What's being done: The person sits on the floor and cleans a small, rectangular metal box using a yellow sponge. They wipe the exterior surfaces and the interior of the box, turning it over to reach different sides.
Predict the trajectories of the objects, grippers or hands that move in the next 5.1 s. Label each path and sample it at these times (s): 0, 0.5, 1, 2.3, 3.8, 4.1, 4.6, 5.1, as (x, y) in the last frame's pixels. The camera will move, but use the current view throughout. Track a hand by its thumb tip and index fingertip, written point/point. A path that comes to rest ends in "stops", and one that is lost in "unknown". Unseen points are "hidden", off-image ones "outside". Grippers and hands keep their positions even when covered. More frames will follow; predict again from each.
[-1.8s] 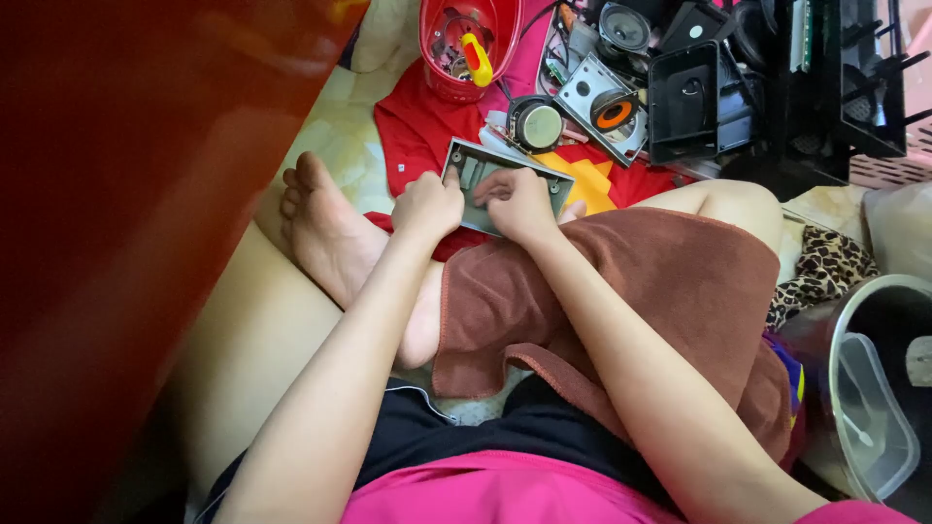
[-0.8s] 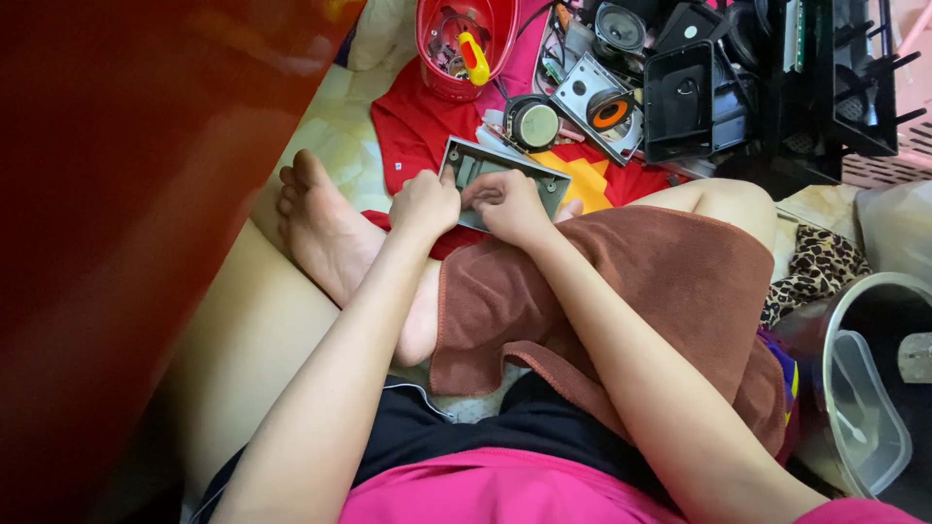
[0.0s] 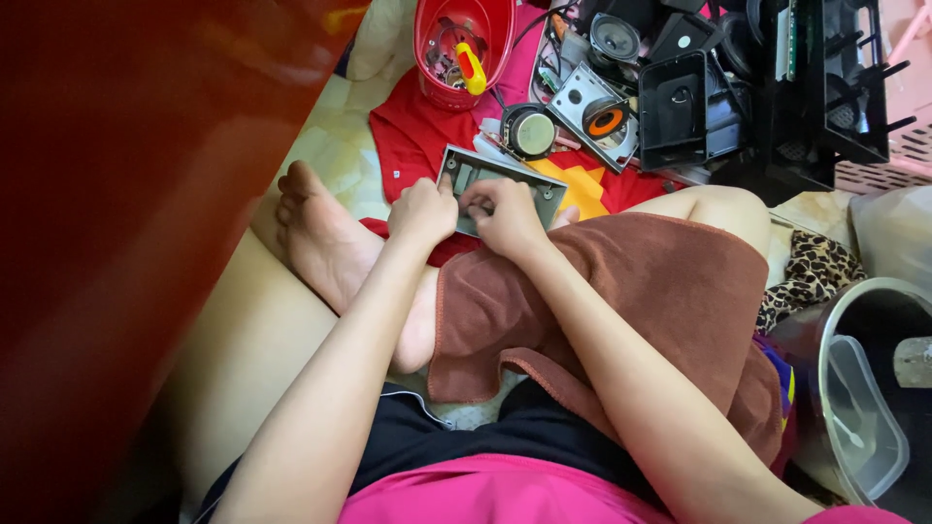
left hand: (448, 177)/(432, 199) (469, 133)/(443, 182) (429, 164)/(423, 185) stops

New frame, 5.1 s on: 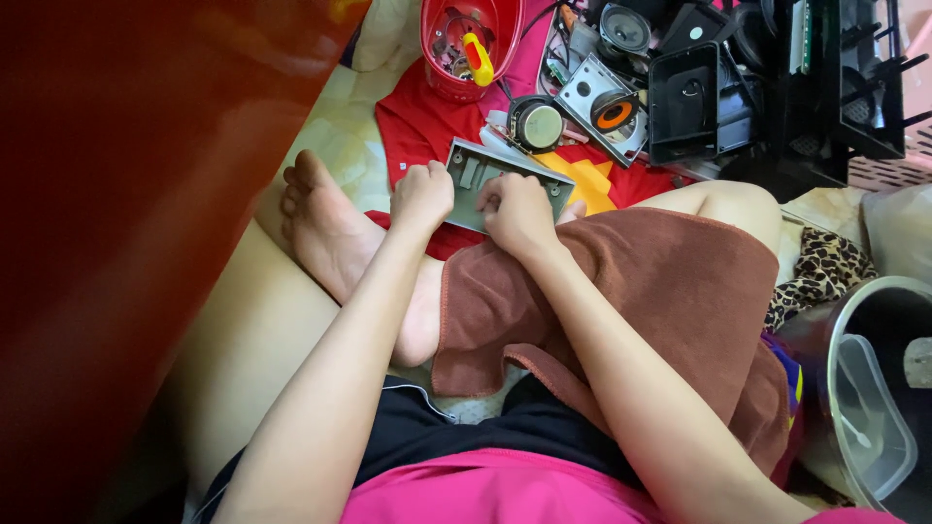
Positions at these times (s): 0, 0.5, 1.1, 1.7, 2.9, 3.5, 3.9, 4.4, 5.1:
right hand: (493, 206)/(480, 212) (495, 211)/(485, 217) (470, 212)/(456, 207) (466, 206)/(461, 173) (481, 208)/(470, 194) (480, 213)/(464, 200) (483, 211)/(469, 200) (490, 208)/(476, 200) (485, 200)/(474, 191)

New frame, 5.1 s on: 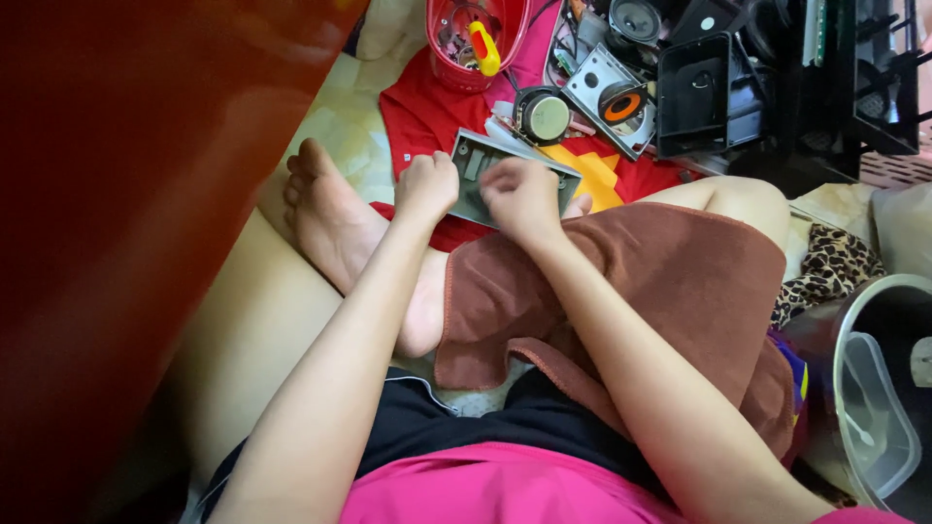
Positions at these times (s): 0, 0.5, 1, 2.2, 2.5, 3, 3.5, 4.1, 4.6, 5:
right hand: (491, 193)/(480, 183) (459, 168)/(476, 151) (469, 166)/(487, 155) (470, 163)/(489, 153) (470, 160)/(489, 154) (465, 165)/(481, 151) (479, 164)/(495, 155) (485, 205)/(472, 194) (485, 202)/(470, 196) (493, 197)/(474, 197)

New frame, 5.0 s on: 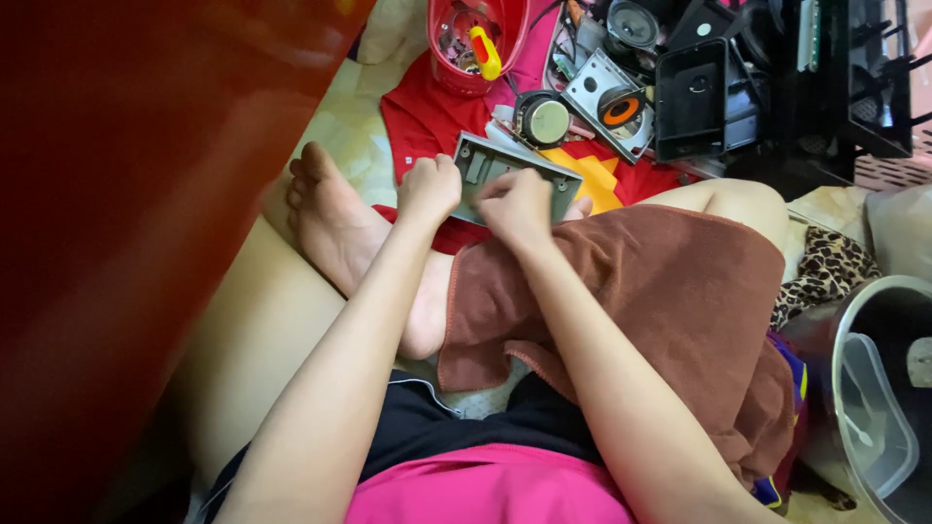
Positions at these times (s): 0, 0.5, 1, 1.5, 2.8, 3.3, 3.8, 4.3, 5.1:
grey rectangular box casing: (513, 180) (514, 181) (511, 182) (508, 169) (484, 145) (476, 142) (470, 143) stops
small dark scouring sponge: hidden hidden hidden (532, 221) (472, 218) (475, 218) (484, 215) (489, 207) (492, 214)
left hand: (442, 153)/(438, 170) (443, 154)/(439, 171) (446, 126)/(441, 173) (444, 175)/(453, 147) (448, 199)/(443, 206) (450, 200)/(441, 212) (452, 199)/(437, 205) (451, 194)/(437, 202) (449, 190)/(434, 200)
right hand: (495, 201)/(475, 200) (491, 222)/(477, 218) (539, 211)/(537, 218) (521, 225)/(539, 224) (478, 219)/(461, 218) (485, 215)/(479, 220) (488, 214)/(476, 213) stops

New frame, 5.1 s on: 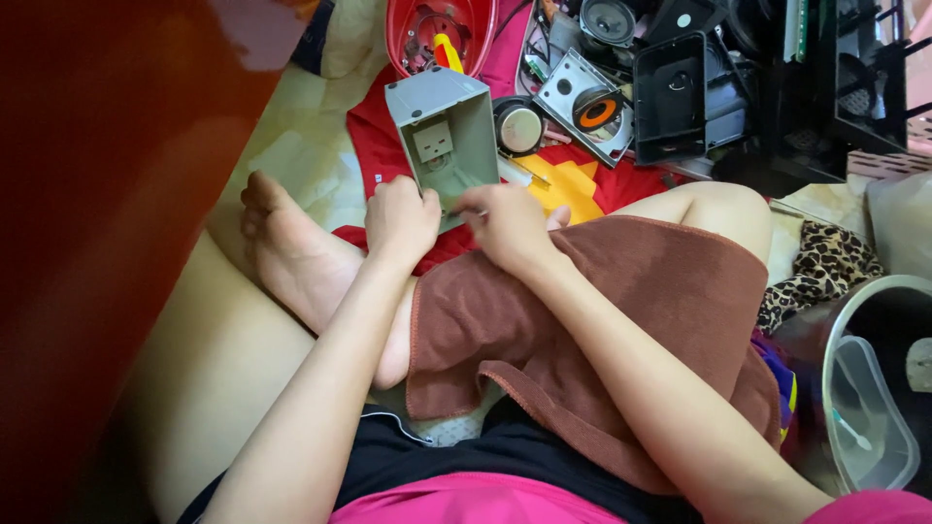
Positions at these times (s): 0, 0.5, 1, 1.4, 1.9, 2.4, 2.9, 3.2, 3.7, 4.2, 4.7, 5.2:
small dark scouring sponge: (470, 217) (462, 222) (461, 224) (469, 217) (465, 219) (461, 220) (465, 218) (469, 214) (468, 212) (469, 207) (473, 202) (460, 195)
right hand: (470, 215)/(458, 215) (463, 223)/(449, 223) (460, 224)/(445, 225) (468, 214)/(454, 213) (465, 218)/(449, 216) (465, 220)/(448, 219) (463, 220)/(452, 218) (466, 216)/(454, 213) (472, 211)/(458, 209) (467, 208)/(457, 204) (470, 205)/(463, 198) (469, 201)/(465, 194)

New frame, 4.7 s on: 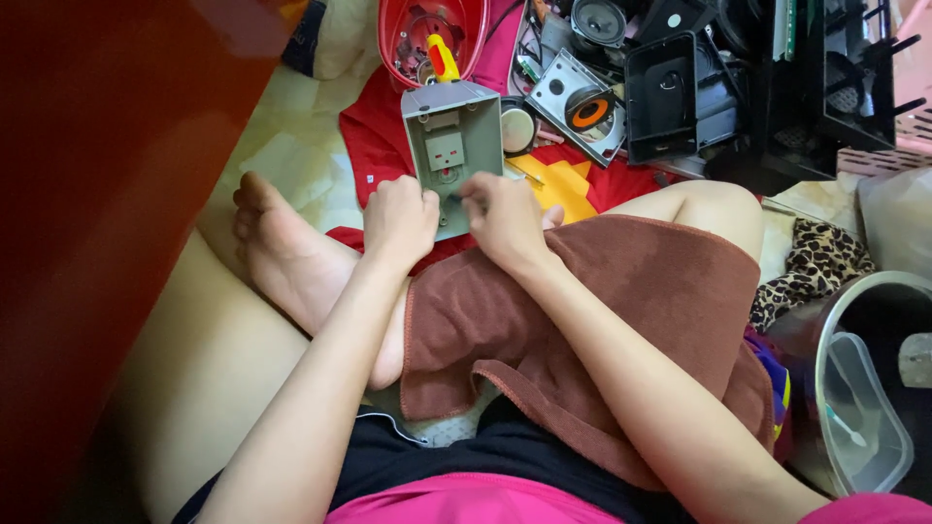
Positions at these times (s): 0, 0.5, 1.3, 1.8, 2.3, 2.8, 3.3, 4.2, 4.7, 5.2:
small dark scouring sponge: (472, 201) (459, 193) (460, 215) (463, 215) (464, 217) (463, 216) (467, 210) (469, 217) (470, 219) (467, 226)
right hand: (469, 204)/(462, 196) (468, 199)/(464, 193) (460, 217)/(455, 214) (461, 215)/(454, 211) (458, 220)/(457, 213) (462, 219)/(455, 214) (467, 210)/(461, 206) (461, 216)/(460, 211) (460, 218)/(462, 210) (453, 229)/(454, 221)

